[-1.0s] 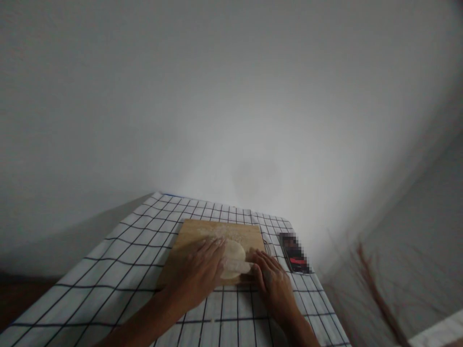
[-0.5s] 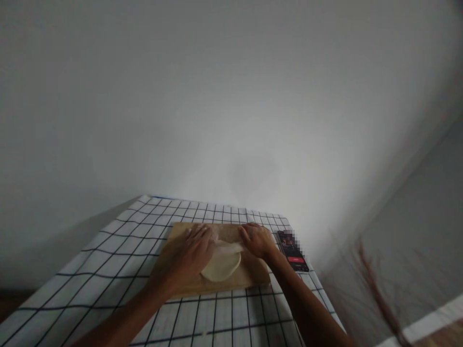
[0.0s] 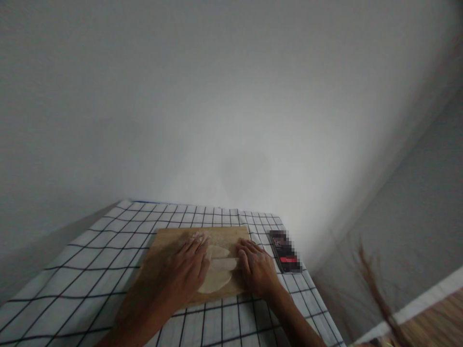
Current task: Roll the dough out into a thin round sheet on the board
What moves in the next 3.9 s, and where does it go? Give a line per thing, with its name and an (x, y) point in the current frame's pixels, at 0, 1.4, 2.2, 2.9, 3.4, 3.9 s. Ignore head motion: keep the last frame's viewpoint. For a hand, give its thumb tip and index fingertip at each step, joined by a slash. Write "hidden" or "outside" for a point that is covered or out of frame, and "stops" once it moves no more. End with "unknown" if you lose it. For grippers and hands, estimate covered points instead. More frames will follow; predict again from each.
wooden rolling pin: (221, 264) (218, 271) (217, 249) (219, 272) (219, 247) (217, 255)
left hand: (207, 260)/(213, 243) (204, 273)/(215, 249) unknown
right hand: (243, 253)/(235, 248) (241, 272)/(234, 259) (233, 227)/(231, 229) (241, 275)/(240, 256) (238, 230)/(237, 234) (237, 248)/(236, 239)

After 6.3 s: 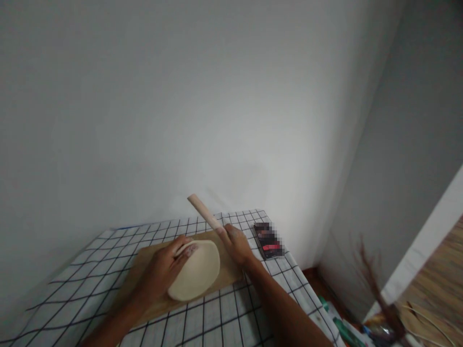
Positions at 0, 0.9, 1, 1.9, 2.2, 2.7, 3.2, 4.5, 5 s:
wooden rolling pin: (215, 224) (213, 228) (213, 227) (201, 259) (205, 250) (208, 243) (200, 260) stops
left hand: (194, 244)/(195, 247) (205, 262)/(214, 247) (206, 262)/(214, 248) (184, 256)/(190, 241) (188, 244)/(194, 234) (190, 237)/(195, 232) (187, 264)/(195, 245) unknown
right hand: (220, 229)/(223, 238) (218, 234)/(222, 241) (218, 233)/(222, 241) (209, 258)/(220, 256) (222, 233)/(224, 235) (220, 228)/(218, 228) (218, 258)/(217, 246) (215, 266)/(216, 254) (215, 249)/(218, 242)

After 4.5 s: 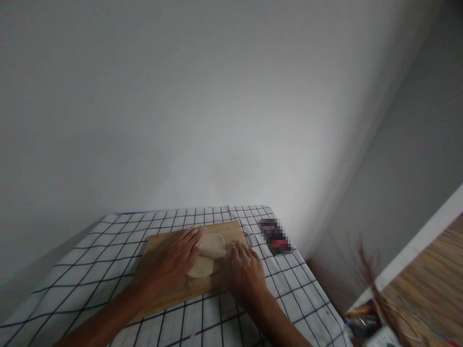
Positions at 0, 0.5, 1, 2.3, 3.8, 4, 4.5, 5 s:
wooden rolling pin: (211, 252) (212, 249) (216, 238) (213, 238) (212, 239) (211, 244) (198, 280) (220, 243)
right hand: (228, 258)/(228, 247) (228, 242)/(229, 235) (227, 224)/(224, 223) (223, 222)/(222, 222) (222, 222)/(221, 221) (225, 232)/(225, 228) (208, 303)/(212, 269) (234, 225)/(233, 224)

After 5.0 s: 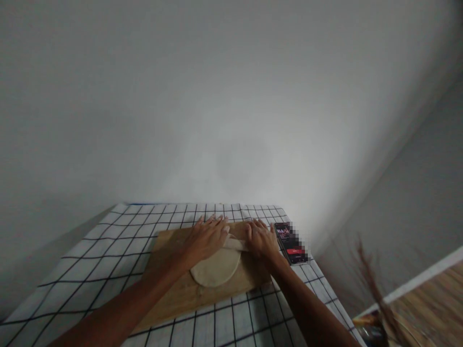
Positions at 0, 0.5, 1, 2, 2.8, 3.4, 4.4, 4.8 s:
wooden rolling pin: (232, 244) (230, 245) (232, 254) (240, 208) (253, 208) (222, 243) (225, 250) (222, 279)
left hand: (225, 230)/(228, 220) (224, 238)/(228, 225) (187, 277)/(202, 251) (223, 235)/(222, 229) (210, 235)/(210, 230) (197, 224)/(201, 215) (211, 236)/(212, 233) (207, 273)/(217, 249)
right hand: (249, 226)/(246, 224) (244, 239)/(241, 235) (257, 269)/(254, 265) (244, 227)/(243, 219) (249, 222)/(249, 219) (238, 250)/(249, 257) (237, 237)/(234, 235) (240, 287)/(237, 261)

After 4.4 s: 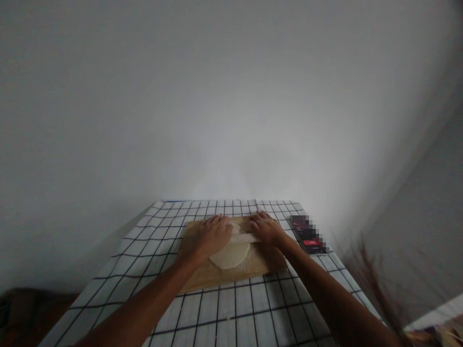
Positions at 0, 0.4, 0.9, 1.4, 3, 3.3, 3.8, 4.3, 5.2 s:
wooden rolling pin: (242, 238) (239, 260) (240, 234) (237, 232) (234, 229) (235, 241) (230, 254) (237, 228) (235, 252)
left hand: (229, 225)/(230, 223) (226, 255)/(233, 236) (229, 223)/(230, 215) (228, 219)/(228, 216) (225, 226)/(224, 217) (224, 239)/(229, 225) (218, 253)/(227, 236) (228, 219)/(230, 216) (219, 254)/(230, 237)
right hand: (253, 227)/(250, 226) (255, 268)/(252, 246) (249, 213)/(248, 215) (249, 216)/(247, 216) (243, 212)/(244, 215) (251, 244)/(252, 236) (243, 270)/(250, 245) unknown

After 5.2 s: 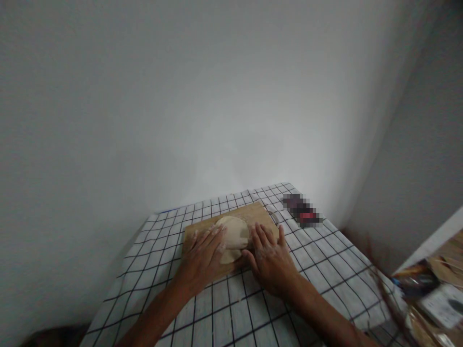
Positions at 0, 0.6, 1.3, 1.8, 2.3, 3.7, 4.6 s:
wooden rolling pin: (234, 243) (231, 223) (244, 187) (245, 189) (249, 191) (253, 190) (227, 235)
left hand: (220, 248)/(228, 231) (219, 203)/(222, 203) (223, 225)/(224, 219) (223, 214)/(225, 213) (225, 223)/(225, 220) (206, 210)/(211, 204) (215, 223)/(222, 214)
right hand: (245, 252)/(248, 229) (237, 216)/(240, 211) (250, 198)/(248, 200) (250, 198)/(249, 203) (251, 196)/(251, 202) (254, 195)/(254, 199) (238, 223)/(235, 225)

